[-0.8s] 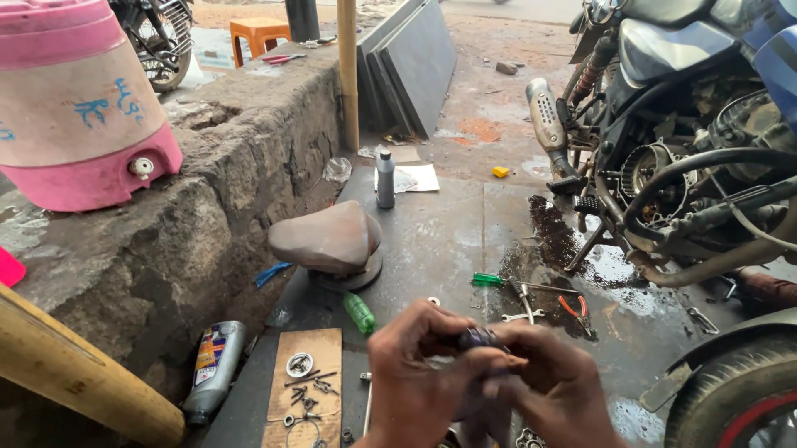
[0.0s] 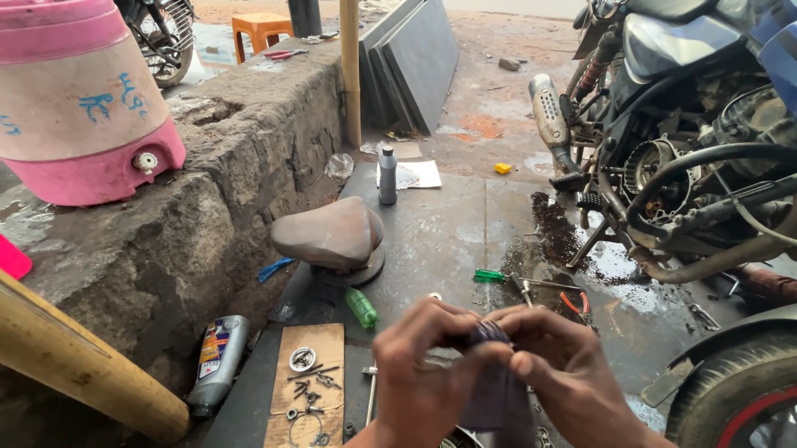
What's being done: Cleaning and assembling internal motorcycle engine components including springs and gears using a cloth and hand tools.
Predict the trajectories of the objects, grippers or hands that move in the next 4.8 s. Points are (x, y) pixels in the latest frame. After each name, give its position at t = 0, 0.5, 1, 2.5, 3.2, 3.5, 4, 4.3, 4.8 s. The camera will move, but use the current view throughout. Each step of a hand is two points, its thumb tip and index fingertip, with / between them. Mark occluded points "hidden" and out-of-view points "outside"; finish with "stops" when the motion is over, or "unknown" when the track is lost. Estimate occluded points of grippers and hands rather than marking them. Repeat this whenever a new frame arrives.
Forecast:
purple cloth rag: (496, 396) (479, 400) (485, 396) (190, 278) (373, 411) (433, 400) (456, 364) (583, 359) (539, 319)
left hand: (507, 352)/(473, 333) (470, 337)/(475, 322) (472, 344)/(468, 335) (124, 280)/(137, 282) (382, 271)/(375, 267) (395, 274)/(383, 274) (436, 307)/(427, 304) (482, 374)/(500, 348) (407, 368)/(414, 364)
right hand: (519, 355)/(501, 336) (518, 330)/(515, 326) (510, 344)/(515, 334) (565, 325)/(550, 345) (457, 396)/(454, 379) (361, 442)/(371, 414) (472, 304)/(439, 308) (577, 316)/(575, 313) (546, 340)/(540, 273)

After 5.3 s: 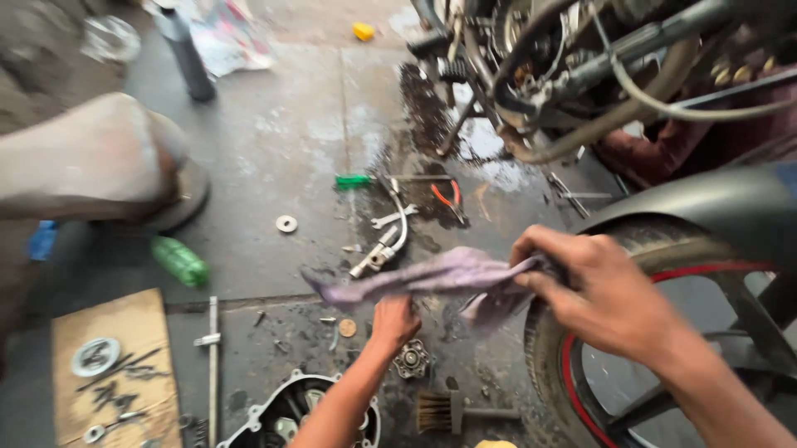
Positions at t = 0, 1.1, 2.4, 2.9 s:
purple cloth rag: (448, 280) (482, 321) (498, 340) (489, 335)
left hand: (409, 304)/(408, 289) (453, 280)/(456, 255) (488, 317)/(487, 260) (474, 304)/(478, 279)
right hand: (515, 280)/(515, 257) (485, 285)/(466, 263) (494, 258)/(472, 254) (487, 281)/(462, 274)

